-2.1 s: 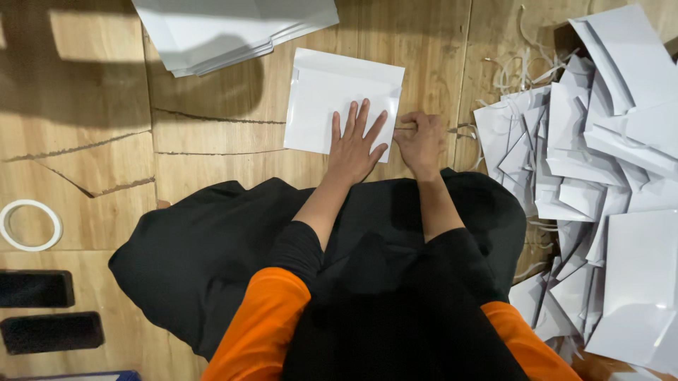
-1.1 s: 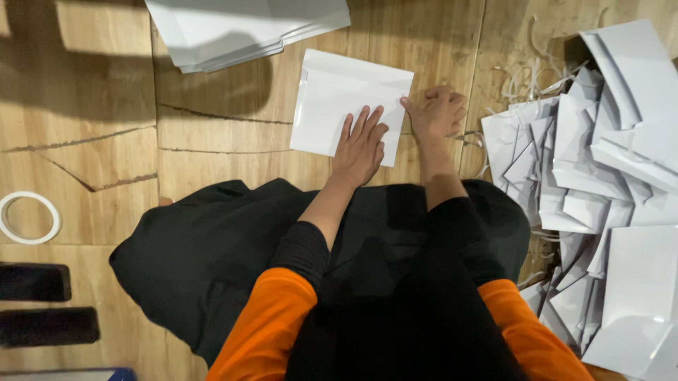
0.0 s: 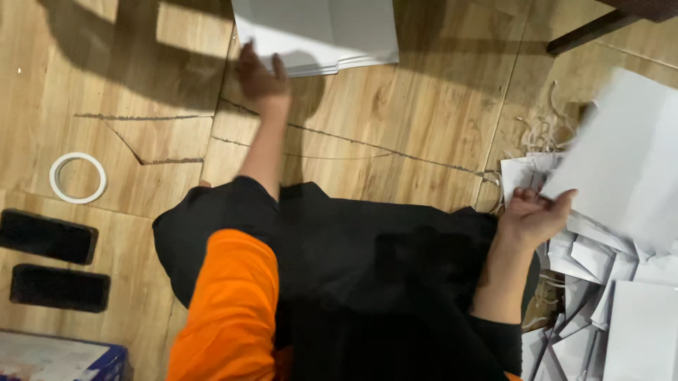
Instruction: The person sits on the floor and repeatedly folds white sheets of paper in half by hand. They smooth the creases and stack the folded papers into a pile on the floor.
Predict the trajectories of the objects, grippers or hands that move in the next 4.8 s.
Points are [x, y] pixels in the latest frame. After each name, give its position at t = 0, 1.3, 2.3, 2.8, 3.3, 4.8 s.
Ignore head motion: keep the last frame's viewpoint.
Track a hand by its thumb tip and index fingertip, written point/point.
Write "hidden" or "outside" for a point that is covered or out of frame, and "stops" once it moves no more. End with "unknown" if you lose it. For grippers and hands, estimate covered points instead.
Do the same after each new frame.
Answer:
white paper sheet: [623, 157] [632, 212] stops
white paper sheet: [316, 26] [394, 92] [401, 113] [408, 131] [398, 147] [389, 151]
left hand: [270, 51]/[248, 40] [322, 118]/[291, 68] [371, 173]/[365, 152] [358, 171]/[354, 131] [380, 154]/[374, 95] [387, 140]/[375, 105]
right hand: [574, 192]/[553, 204] [377, 169]/[379, 135] [381, 166]/[391, 169] [399, 182]/[419, 165] [380, 134]/[390, 91] [427, 105]/[429, 100]

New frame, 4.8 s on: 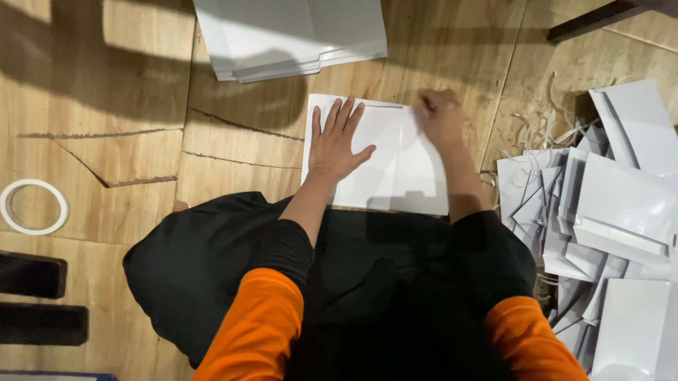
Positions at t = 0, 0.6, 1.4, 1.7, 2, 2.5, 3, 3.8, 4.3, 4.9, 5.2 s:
white paper sheet: [379, 156] [384, 140] [378, 131] [379, 132] [378, 131] [384, 137] [454, 165] [397, 145] [396, 124] stops
left hand: [377, 146]/[362, 106] [375, 132]/[359, 88] [381, 182]/[376, 152] [383, 184]/[377, 153] [382, 182]/[376, 154] [386, 186]/[380, 188] [376, 181]/[369, 171] [341, 176]/[341, 165] [344, 165]/[337, 163] [350, 166]/[340, 132] [348, 166]/[342, 123]
right hand: [418, 100]/[420, 95] [588, 125]/[579, 120] [391, 185]/[396, 183] [396, 192]/[400, 188] [393, 185]/[398, 183] [579, 207]/[620, 207] [519, 184]/[507, 184] [438, 172]/[436, 167] [424, 168]/[463, 155] [367, 166]/[392, 143] [340, 151]/[373, 136]

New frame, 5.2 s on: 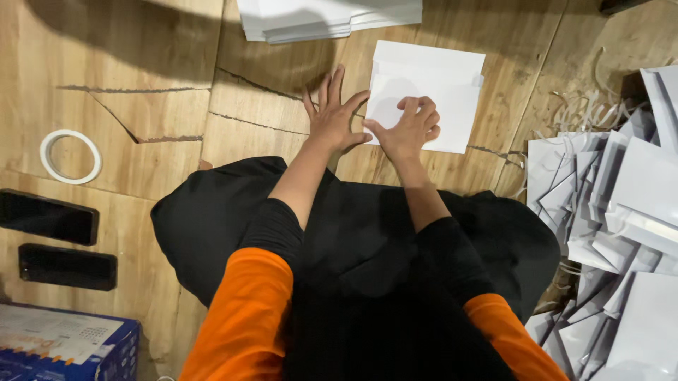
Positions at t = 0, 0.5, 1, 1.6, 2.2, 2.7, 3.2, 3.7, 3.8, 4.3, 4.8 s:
white paper sheet: [426, 96] [427, 97] [387, 102] [379, 99] [368, 102] [368, 101] [367, 99] [353, 115] [349, 117] [349, 115] [672, 199]
left hand: [372, 139]/[370, 94] [371, 139]/[366, 67] [423, 152]/[432, 112] [422, 156]/[427, 121] [422, 156]/[427, 115] [419, 160]/[427, 121] [415, 146]/[417, 125] [405, 153]/[406, 127] [395, 145]/[392, 116] [320, 128]/[301, 123] [423, 130]/[438, 125]
right hand: [365, 123]/[401, 110] [374, 66]/[406, 75] [445, 138]/[445, 132] [430, 141]/[443, 130] [430, 118]/[430, 113] [434, 72]/[449, 76] [420, 124]/[450, 95] [397, 149]/[414, 144] [394, 148]/[409, 142] [398, 147]/[413, 141] [661, 287]/[664, 282]

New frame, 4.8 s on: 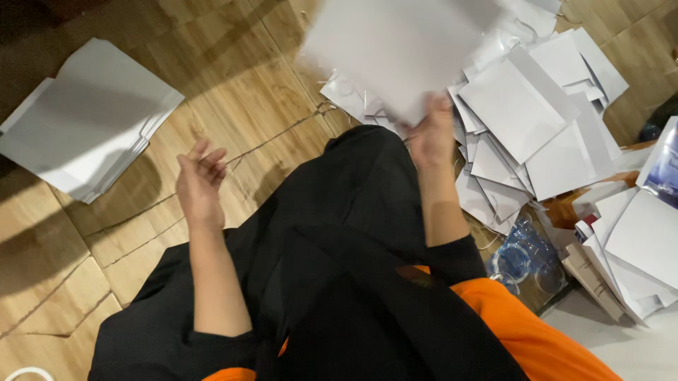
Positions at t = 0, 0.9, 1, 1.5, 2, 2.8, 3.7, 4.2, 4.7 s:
white paper sheet: [400, 48] [471, 79] stops
white paper sheet: [89, 119] [89, 119] [33, 120] outside [214, 142] [196, 130] [213, 149] [214, 150] [208, 146]
left hand: [183, 156]/[205, 144] [130, 170]/[104, 159] [130, 174]/[113, 169] [84, 166]/[91, 171] [250, 192]/[249, 191] [217, 143]/[182, 112] [211, 157]/[197, 142] stops
right hand: [419, 97]/[419, 93] [273, 212]/[270, 208] [269, 213]/[266, 210] [251, 192]/[245, 185] [256, 188]/[258, 185] [222, 138]/[207, 109] [252, 109]/[256, 113] [250, 106]/[254, 107] [244, 108]/[240, 104]

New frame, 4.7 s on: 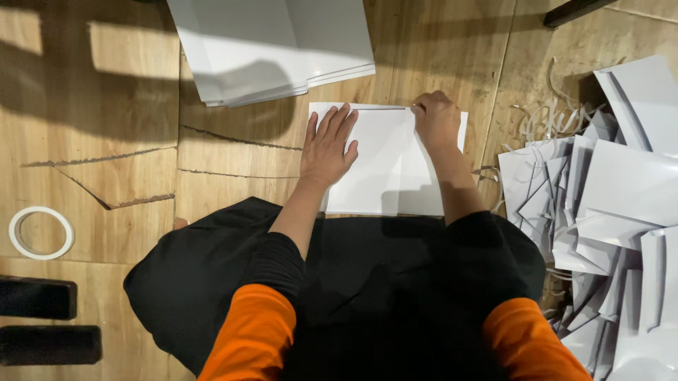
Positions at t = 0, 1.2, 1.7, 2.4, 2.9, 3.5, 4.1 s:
white paper sheet: [386, 160] [367, 106] [368, 107] [368, 108] [451, 151] [418, 146] [390, 129]
left hand: [356, 144]/[355, 114] [359, 155]/[359, 137] [361, 148]/[354, 136] [358, 166]/[349, 156] [338, 170]/[335, 162] [344, 142]/[344, 138] [336, 168]/[327, 167]
right hand: [417, 110]/[417, 103] [373, 163]/[374, 156] [372, 168]/[373, 169] [392, 165]/[395, 168] [499, 188]/[506, 169] [468, 146]/[476, 152] [422, 171]/[435, 169]

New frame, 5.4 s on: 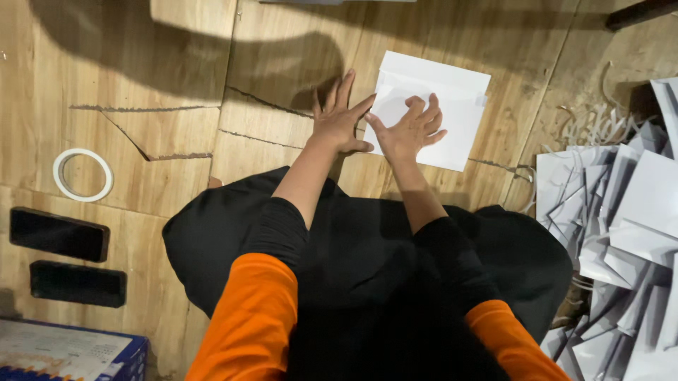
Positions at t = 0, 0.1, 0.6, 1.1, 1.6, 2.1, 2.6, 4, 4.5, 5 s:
white paper sheet: [427, 110] [426, 107] [428, 103] [429, 99] [439, 102] [433, 109] [435, 108] outside outside outside
left hand: [375, 149]/[376, 96] [375, 148]/[376, 94] [373, 150]/[377, 86] [372, 152]/[369, 75] [373, 153]/[371, 77] [444, 161]/[447, 126] [447, 164]/[455, 139] [362, 66]/[366, 47] [309, 14]/[298, 23] unknown
right hand: [370, 120]/[406, 106] [371, 112]/[409, 99] [375, 97]/[389, 91] [389, 91]/[398, 91] [427, 89]/[438, 86] [452, 147]/[455, 140] [467, 108]/[486, 114] [604, 192]/[594, 192] [468, 160]/[469, 158] [456, 150]/[456, 149]

